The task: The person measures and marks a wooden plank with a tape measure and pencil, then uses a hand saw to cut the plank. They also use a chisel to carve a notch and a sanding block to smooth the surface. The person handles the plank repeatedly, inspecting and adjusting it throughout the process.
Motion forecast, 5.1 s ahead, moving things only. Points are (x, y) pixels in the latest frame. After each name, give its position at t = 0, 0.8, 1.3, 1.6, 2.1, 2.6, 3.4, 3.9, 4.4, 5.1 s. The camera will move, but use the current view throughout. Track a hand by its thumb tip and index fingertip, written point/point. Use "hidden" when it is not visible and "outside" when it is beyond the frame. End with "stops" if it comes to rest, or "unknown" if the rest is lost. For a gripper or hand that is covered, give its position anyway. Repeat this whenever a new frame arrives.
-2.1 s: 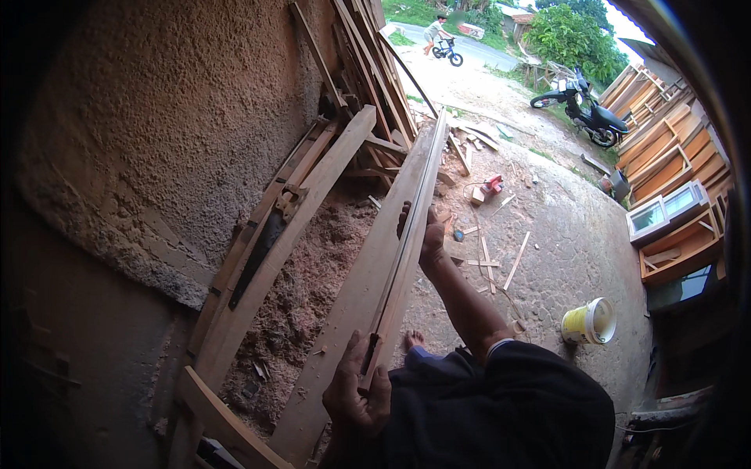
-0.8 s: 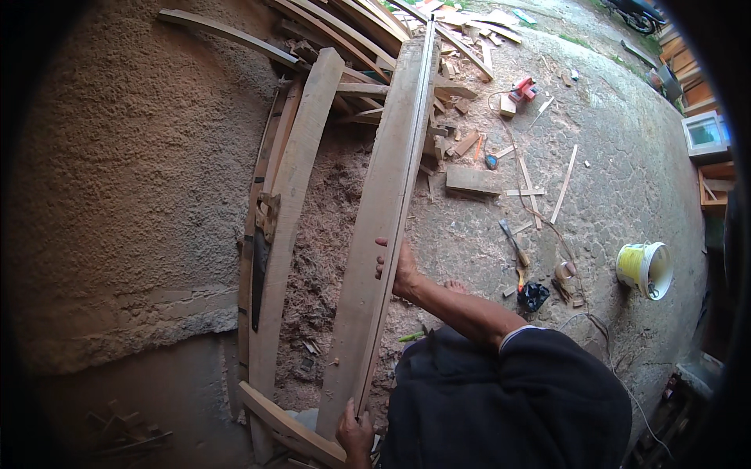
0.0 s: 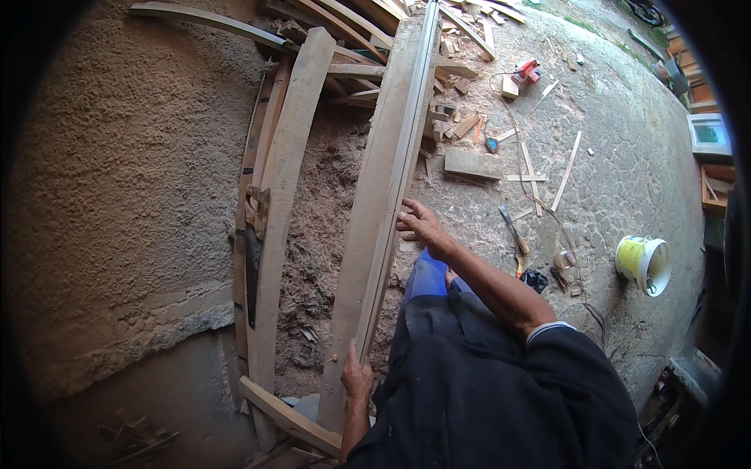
long grooved wooden plank: (399, 193) (401, 151) (320, 139) (298, 117) (288, 166) (229, 215) (237, 97) (252, 63) (243, 61) (243, 61)
L-shaped wooden frame piece: (464, 26) (464, 26) (464, 26) (464, 26) (464, 26) (464, 26) (464, 26) (464, 26) (464, 26) outside
left hand: (366, 359)/(352, 340) (357, 355)/(347, 337) (282, 380)/(263, 395) (227, 417)/(220, 430) (221, 418)/(228, 412) (141, 460)/(137, 453) (208, 93)/(167, 138) (218, 72)/(182, 75) (324, 100)/(300, 100) (433, 96)/(390, 88)
right hand: (400, 215)/(401, 202) (405, 132)/(414, 138) (331, 106)/(334, 121) (321, 94)/(317, 114) (329, 104)/(328, 119) (265, 207)/(266, 235) (471, 121)/(469, 131) (517, 133)/(516, 142) (527, 151)/(526, 158) outside

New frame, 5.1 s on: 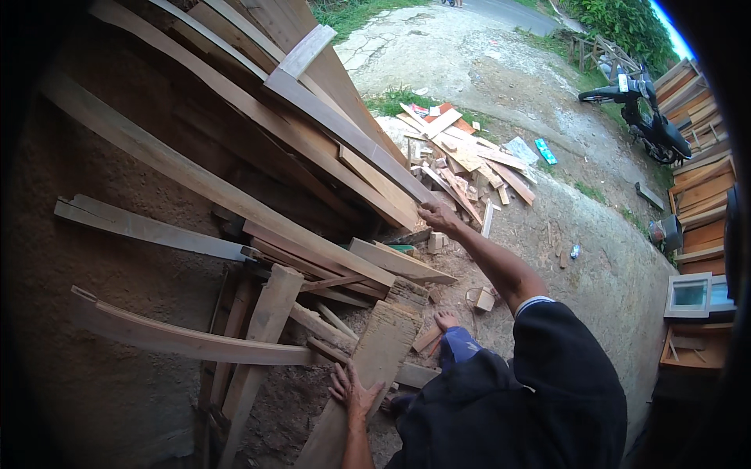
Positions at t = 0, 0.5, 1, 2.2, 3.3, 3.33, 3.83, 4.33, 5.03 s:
L-shaped wooden frame piece: (370, 152) (344, 131) (390, 124) (343, 406) outside outside outside outside outside
left hand: (386, 385)/(348, 361) (386, 390)/(345, 368) (385, 389)/(346, 367) (318, 424)/(311, 393) outside outside outside outside outside
right hand: (419, 212)/(422, 208) (350, 163)/(356, 122) (401, 161)/(395, 119) (430, 305)/(404, 280) (443, 358)/(432, 338) (440, 361)/(430, 342) (410, 390)/(391, 383) (411, 377)/(394, 373) (393, 427)/(370, 434)

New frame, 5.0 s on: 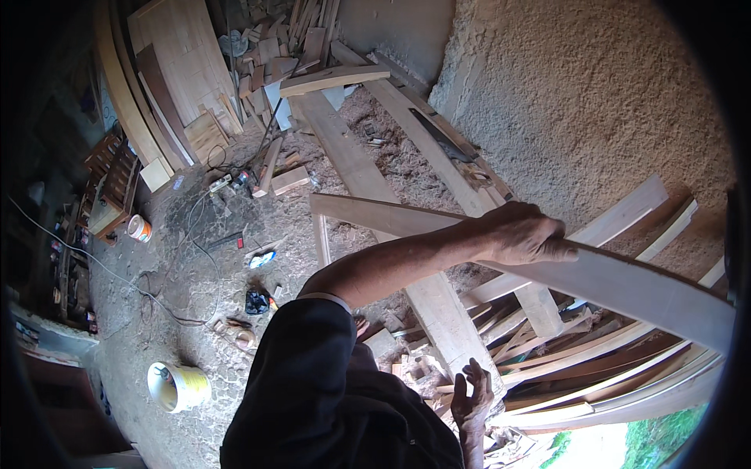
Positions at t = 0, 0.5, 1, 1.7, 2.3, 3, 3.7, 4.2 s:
L-shaped wooden frame piece: (528, 258) (393, 228) (373, 199) (360, 174) (349, 154) (325, 126) (316, 107) (315, 106)
long metal bar clamp: (272, 120) (272, 120) (272, 120) (272, 120) (272, 120) (272, 120) (293, 111) (275, 116)
left hand: (572, 261)/(546, 250) (462, 271)/(447, 264) (405, 238)/(407, 224) (367, 190)/(339, 181) (356, 174)/(330, 168) (330, 145)/(329, 154) (290, 108)/(286, 106) (269, 112)/(268, 108)
right hand: (460, 376)/(473, 360) (462, 327)/(474, 280) (412, 301)/(433, 265) (407, 272)/(421, 247) (381, 250)/(404, 227) (318, 138)/(315, 122) (314, 123)/(325, 110) (314, 123)/(324, 108)

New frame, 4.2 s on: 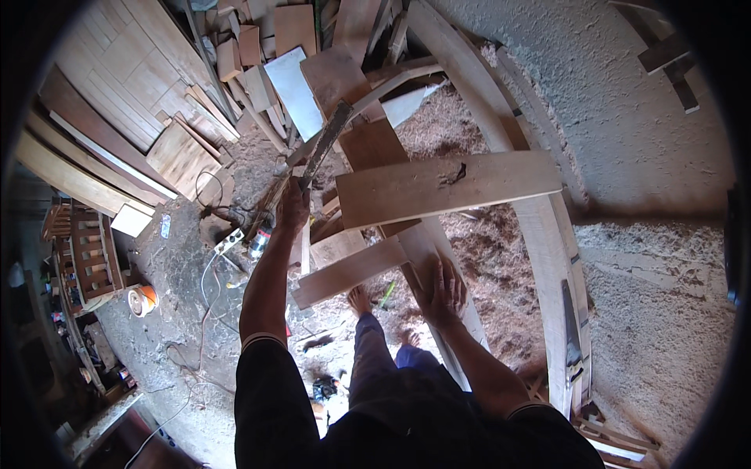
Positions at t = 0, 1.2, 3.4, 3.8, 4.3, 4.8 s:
L-shaped wooden frame piece: (446, 317) (457, 331) (442, 305) stops
long metal bar clamp: (307, 176) (225, 428) outside (358, 391) (378, 382) (325, 349)
left hand: (302, 191)/(297, 183) outside/(179, 445) unknown
right hand: (420, 286)/(441, 260) (429, 273)/(439, 246) (370, 385)/(339, 387) (385, 330)/(359, 306) (399, 323)/(395, 308) (381, 297)/(400, 286)

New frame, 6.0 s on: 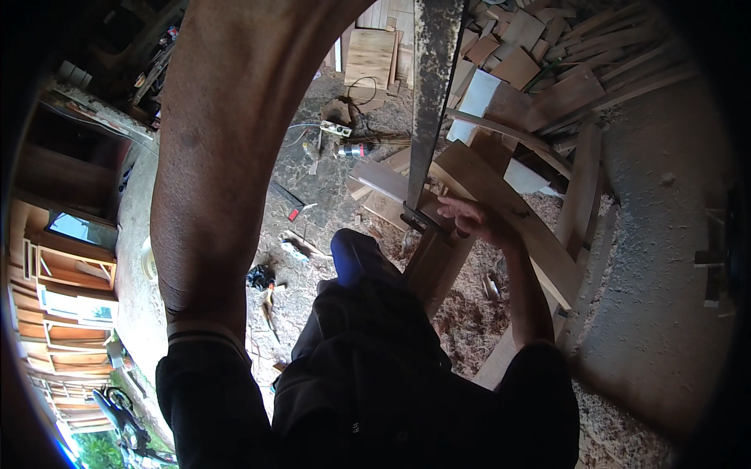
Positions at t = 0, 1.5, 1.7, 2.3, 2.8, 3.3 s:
long metal bar clamp: (432, 82) (390, 63) (399, 64) (416, 65) (418, 66) (380, 62)
right hand: (454, 227)/(441, 202) (438, 239)/(431, 228) (452, 207)/(458, 199) (441, 216)/(450, 189) (441, 222)/(438, 201) (437, 234)/(430, 210)

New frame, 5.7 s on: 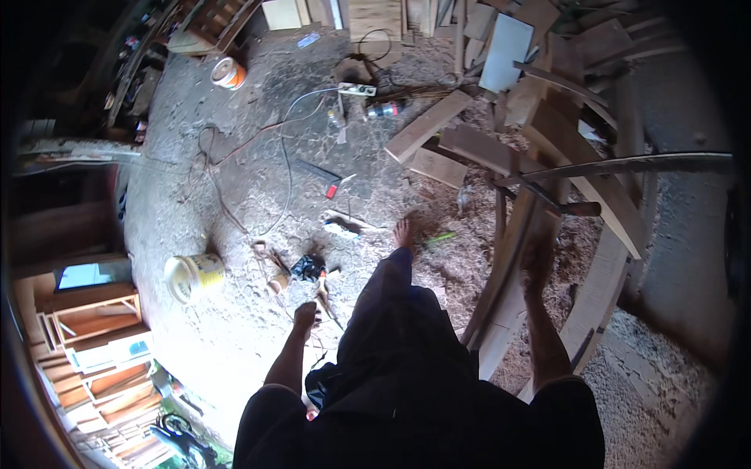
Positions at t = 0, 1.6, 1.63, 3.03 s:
L-shaped wooden frame piece: (507, 281) (496, 304) stops
blue and white hand tool: (341, 227) (398, 265) (403, 269) (426, 352)
left hand: (315, 302)/(317, 304) (365, 298)/(370, 288) (367, 303)/(373, 294) (432, 378)/(440, 369)
right hand: (530, 249)/(546, 239) (499, 250)/(523, 246) (485, 270)/(506, 256) (414, 407)/(438, 402)

